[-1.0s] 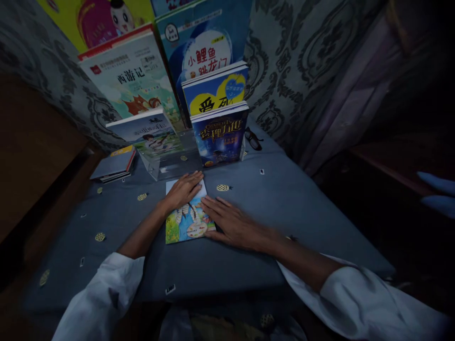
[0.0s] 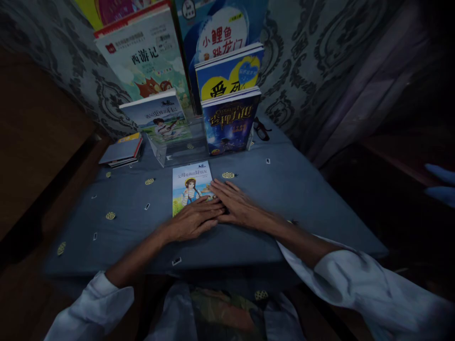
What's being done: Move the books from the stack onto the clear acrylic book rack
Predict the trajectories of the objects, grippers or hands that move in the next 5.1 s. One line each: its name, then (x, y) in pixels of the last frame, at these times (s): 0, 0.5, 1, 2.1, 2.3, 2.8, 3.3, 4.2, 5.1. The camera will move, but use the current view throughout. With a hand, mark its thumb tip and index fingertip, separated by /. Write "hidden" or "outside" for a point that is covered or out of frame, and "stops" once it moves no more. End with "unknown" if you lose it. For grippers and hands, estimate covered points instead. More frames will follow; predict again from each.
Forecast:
paperback book with girl in straw hat on cover and blue back: (193, 190) (193, 190) (193, 190) (193, 190) (194, 194) (193, 193) (192, 192) (175, 171) (195, 193)
left hand: (218, 223)/(230, 213) (185, 180)/(188, 170) (190, 201)/(199, 187) (183, 190)/(180, 178) (181, 185)/(180, 175) (175, 177)/(176, 171) (174, 177)/(176, 171) (160, 178)/(169, 172) (182, 198)/(186, 182)
right hand: (213, 218)/(207, 185) (205, 190)/(202, 176) (207, 202)/(197, 187) (206, 197)/(201, 184) (205, 194)/(200, 182) (207, 196)/(202, 184) (204, 184)/(205, 170) (204, 168)/(197, 164) (205, 186)/(200, 177)

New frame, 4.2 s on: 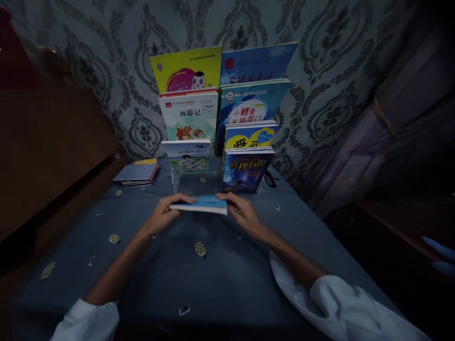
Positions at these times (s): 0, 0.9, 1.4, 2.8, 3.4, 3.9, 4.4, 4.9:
paperback book with girl in straw hat on cover and blue back: (200, 204) (208, 228) (208, 224) stops
left hand: (187, 208)/(193, 203) (196, 230)/(200, 215) (201, 214)/(203, 204) (228, 261)/(243, 253) (198, 205)/(204, 199) (197, 206)/(204, 200) (198, 225)/(203, 207) (204, 280)/(214, 243)
right hand: (224, 204)/(217, 200) (217, 221)/(212, 212) (217, 217)/(213, 208) (229, 210)/(221, 199) (215, 210)/(211, 200) (194, 252)/(184, 238) (219, 257)/(210, 234) (218, 256)/(210, 231)

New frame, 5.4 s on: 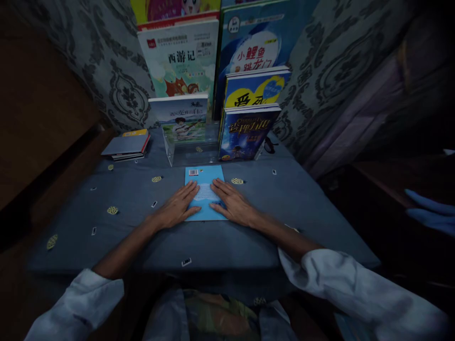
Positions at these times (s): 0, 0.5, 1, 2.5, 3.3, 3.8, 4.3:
paperback book with girl in straw hat on cover and blue back: (205, 192) (207, 235) (211, 238) (184, 118) stops
left hand: (199, 210)/(201, 188) (196, 294)/(200, 231) (189, 252)/(198, 225) (166, 118)/(164, 114) (166, 117)/(165, 118) (167, 120)/(168, 121) (166, 120)/(167, 122)
right hand: (209, 206)/(206, 186) (222, 266)/(213, 222) (243, 252)/(224, 233) (204, 125)/(201, 111) (204, 126)/(201, 115) stops

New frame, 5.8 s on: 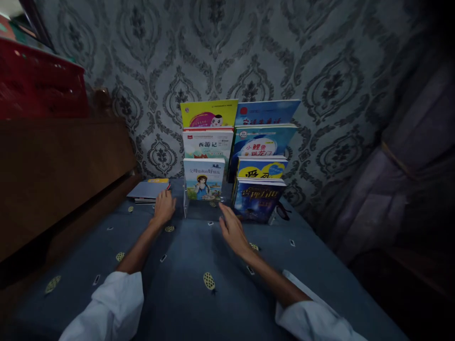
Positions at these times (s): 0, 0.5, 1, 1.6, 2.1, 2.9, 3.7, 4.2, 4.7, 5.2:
plain grey notebook: (146, 190) (148, 189) (149, 192) (148, 214) (172, 245) (221, 270) (221, 265) stops
left hand: (174, 198)/(171, 193) (164, 198)/(159, 192) (156, 202)/(157, 200) (152, 228)/(158, 225) (178, 272)/(191, 259) (194, 302)/(216, 308) (202, 251)/(204, 238) (214, 247)/(216, 237) (226, 244)/(231, 235) (227, 243)/(233, 239)
right hand: (221, 217)/(216, 202) (218, 248)/(210, 237) (217, 250)/(209, 240) (216, 251)/(208, 243) (216, 249)/(208, 242) (225, 246)/(217, 240) (227, 253)/(218, 244) (228, 252)/(219, 245) (237, 246)/(229, 228) (239, 245)/(233, 223)

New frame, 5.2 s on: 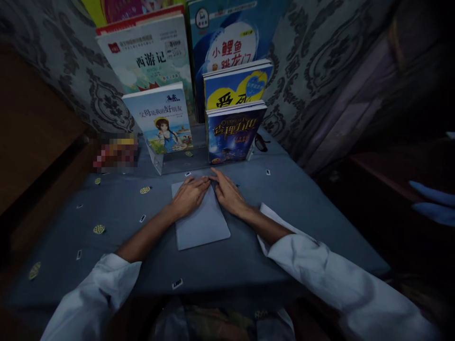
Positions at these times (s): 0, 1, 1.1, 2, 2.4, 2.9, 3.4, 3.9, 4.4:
left hand: (205, 189)/(211, 183) (221, 241)/(234, 235) (221, 245)/(234, 239) (173, 200)/(179, 192) (173, 235)/(183, 225) (170, 265)/(184, 251) (170, 265)/(184, 253) (171, 246)/(182, 235) (185, 190)/(190, 189)
right hand: (217, 188)/(209, 168) (208, 191)/(202, 179) (208, 191)/(202, 179) (208, 193)/(198, 186) (207, 193)/(199, 186) (199, 204)/(191, 200) (189, 275)/(181, 243) (217, 261)/(208, 234) (218, 259)/(209, 233)

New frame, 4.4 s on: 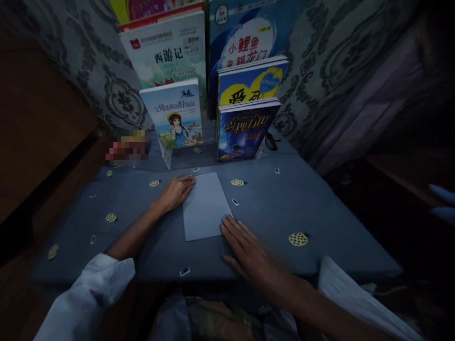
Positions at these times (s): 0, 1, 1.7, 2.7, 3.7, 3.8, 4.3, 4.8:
plain grey notebook: (206, 206) (212, 250) (197, 184) (201, 202) stops
left hand: (194, 185)/(198, 184) (220, 213)/(229, 207) (165, 174)/(176, 184) (184, 190)/(186, 182) (211, 181)/(218, 175) (211, 183)/(219, 177) (217, 198)/(225, 193) (221, 234)/(236, 229)
right hand: (225, 252)/(217, 226) (246, 282)/(226, 270) (222, 191)/(225, 202) (218, 201)/(209, 195) (218, 199)/(209, 195) (219, 197)/(209, 195) (229, 188)/(218, 184) (224, 192)/(215, 188)

